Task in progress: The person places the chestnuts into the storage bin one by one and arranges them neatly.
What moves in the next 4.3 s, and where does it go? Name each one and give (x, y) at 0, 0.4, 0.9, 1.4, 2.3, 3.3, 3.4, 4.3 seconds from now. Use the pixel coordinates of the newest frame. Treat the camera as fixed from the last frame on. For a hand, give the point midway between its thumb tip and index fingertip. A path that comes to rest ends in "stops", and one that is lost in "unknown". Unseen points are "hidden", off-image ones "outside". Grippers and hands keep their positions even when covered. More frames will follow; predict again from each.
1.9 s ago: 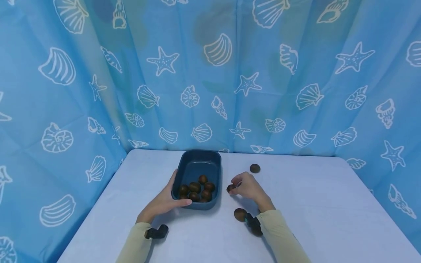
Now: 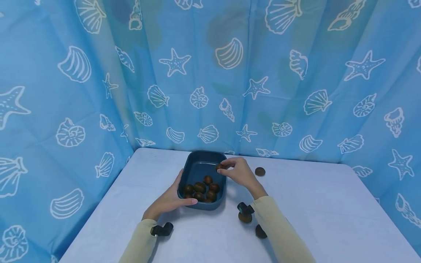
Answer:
brown chestnut: (220, 167) (215, 171) (215, 176) (215, 177) stops
right hand: (222, 166) (216, 169) (216, 174) (217, 176) (217, 176) (234, 162) (241, 160) (262, 161)

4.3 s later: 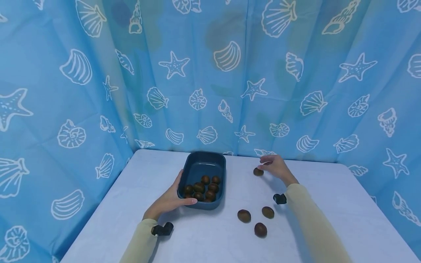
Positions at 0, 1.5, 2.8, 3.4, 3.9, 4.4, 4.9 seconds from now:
brown chestnut: (259, 172) (244, 162) (206, 170) (202, 178) (202, 179) (205, 177) (208, 174)
right hand: (261, 161) (247, 161) (208, 169) (204, 177) (204, 178) (208, 171) (231, 166)

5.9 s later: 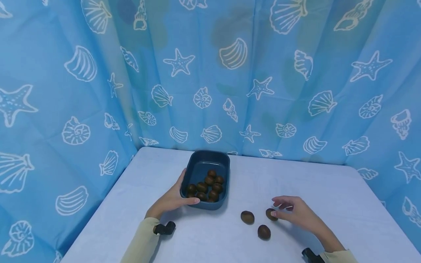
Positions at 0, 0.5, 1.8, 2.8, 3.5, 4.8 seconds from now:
brown chestnut: (272, 214) (271, 214) (254, 185) (218, 171) (209, 174) (210, 173)
right hand: (271, 204) (271, 212) (256, 183) (221, 169) (211, 172) (210, 173)

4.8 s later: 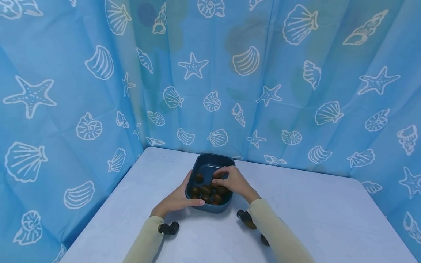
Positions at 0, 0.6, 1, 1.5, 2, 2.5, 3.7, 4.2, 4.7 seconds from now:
brown chestnut: (251, 224) (251, 224) (251, 224) (251, 224) (251, 224) (251, 222) (259, 211) (255, 188) (233, 174)
right hand: (216, 176) (249, 177) (262, 192) (262, 204) (256, 218) (254, 220) (260, 208) (257, 186) (237, 172)

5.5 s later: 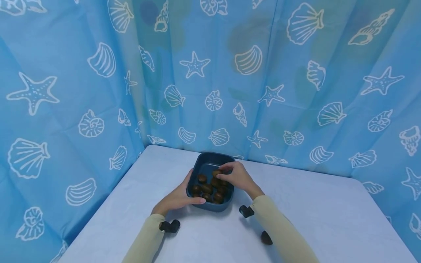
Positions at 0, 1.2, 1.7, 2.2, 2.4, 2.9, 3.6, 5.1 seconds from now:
right hand: (220, 171) (217, 173) (219, 171) (233, 168) (242, 169) (261, 179) (275, 204) (270, 230)

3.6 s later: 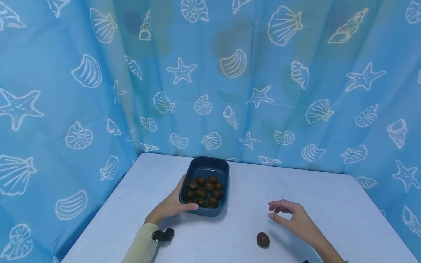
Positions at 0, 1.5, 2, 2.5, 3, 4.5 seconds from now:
brown chestnut: (262, 240) (263, 234) (261, 203) (246, 177) (229, 170) (221, 177)
right hand: (267, 205) (263, 232) (261, 202) (248, 177) (231, 169) (223, 175)

